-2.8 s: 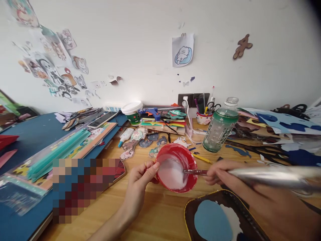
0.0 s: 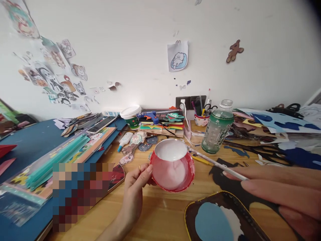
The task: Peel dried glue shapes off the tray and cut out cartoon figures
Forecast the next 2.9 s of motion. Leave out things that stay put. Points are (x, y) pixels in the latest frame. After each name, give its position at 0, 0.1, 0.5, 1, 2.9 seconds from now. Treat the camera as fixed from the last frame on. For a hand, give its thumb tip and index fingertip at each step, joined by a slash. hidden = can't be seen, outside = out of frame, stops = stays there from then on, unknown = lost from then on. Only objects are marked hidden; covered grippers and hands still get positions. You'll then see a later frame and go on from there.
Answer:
red plastic cup: (172, 167) (172, 167) (183, 172) (188, 175) (176, 177)
metal ladle: hidden hidden (244, 170) (280, 180) hidden
left hand: (153, 166)/(152, 179) (153, 166)/(153, 179) (168, 171)/(166, 183) (174, 175)/(172, 187) (160, 171)/(150, 186)

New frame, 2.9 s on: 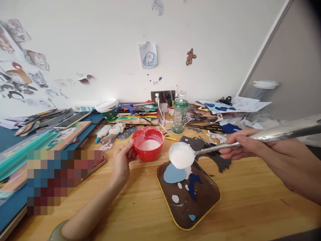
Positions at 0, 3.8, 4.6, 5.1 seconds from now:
red plastic cup: (148, 144) (142, 140) (143, 140) (148, 141)
left hand: (136, 141)/(128, 154) (128, 138)/(123, 151) (129, 137)/(123, 151) (135, 140)/(134, 148)

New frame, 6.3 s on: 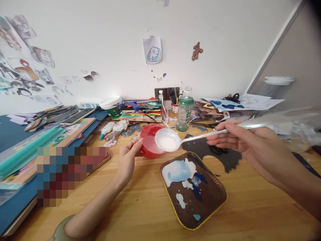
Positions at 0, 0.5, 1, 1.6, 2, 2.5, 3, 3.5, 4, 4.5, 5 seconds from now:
red plastic cup: (152, 141) (154, 140) (155, 140) (154, 141) (140, 132) (94, 133) (81, 128) (90, 129) (104, 136) (102, 134) (100, 132)
metal ladle: (211, 134) hidden hidden (183, 128) (163, 104) (113, 102) (96, 93) (107, 98) (118, 112) (116, 110) (114, 106)
white glue bottle with blue cap: (107, 129) (107, 129) (107, 129) (107, 129) (107, 129) (107, 129) (107, 129) (118, 128) (124, 131) (123, 134) (123, 134)
pastel cartoon figure charm: (120, 127) (120, 127) (120, 127) (120, 127) (120, 127) (120, 127) (124, 125) (128, 124) (129, 123) (133, 126) (133, 126)
left hand: (145, 139)/(143, 148) (143, 139)/(142, 145) (142, 138)/(138, 149) (137, 135)/(132, 148) (119, 126)/(116, 139) (72, 127)/(67, 136) (52, 121)/(45, 130) (62, 121)/(58, 130) (84, 132)/(86, 138) unknown

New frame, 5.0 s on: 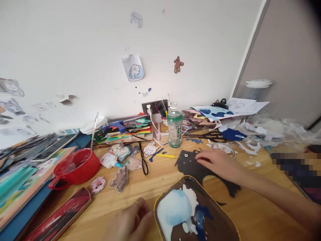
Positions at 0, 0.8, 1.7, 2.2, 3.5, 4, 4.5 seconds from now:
yellow craft knife: (167, 156) (158, 157) (160, 125) (143, 134) (143, 125) hidden hidden
pale wooden board: hidden hidden hidden (120, 140) (124, 137) (126, 137) (129, 136)
stack of colored paper sheets: (128, 133) (128, 133) (128, 133) (128, 133) (124, 125) stops
left hand: (151, 212)/(147, 220) (145, 186)/(144, 196) (135, 156)/(137, 154) (122, 135)/(124, 136) (117, 134)/(120, 135) unknown
right hand: (198, 158)/(194, 160) (167, 155)/(167, 156) (163, 128)/(162, 135) (139, 136)/(141, 134) (136, 116)/(135, 119) stops

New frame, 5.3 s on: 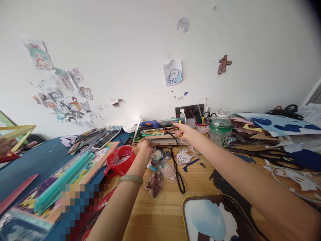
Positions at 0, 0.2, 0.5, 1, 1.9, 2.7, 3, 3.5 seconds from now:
yellow craft knife: hidden (183, 136) (179, 134) (178, 142) (176, 135) (176, 132) (178, 132) (184, 142)
pale wooden board: (161, 141) (161, 142) (162, 142) (162, 143) (163, 142) (156, 140) (151, 142) (152, 155)
right hand: (172, 122)/(171, 125) (174, 126)/(173, 128) (170, 131)/(170, 132) (166, 133)/(165, 135) (171, 121)/(170, 123) (172, 118)/(171, 121) (174, 118)/(173, 120) (173, 128)/(172, 130)

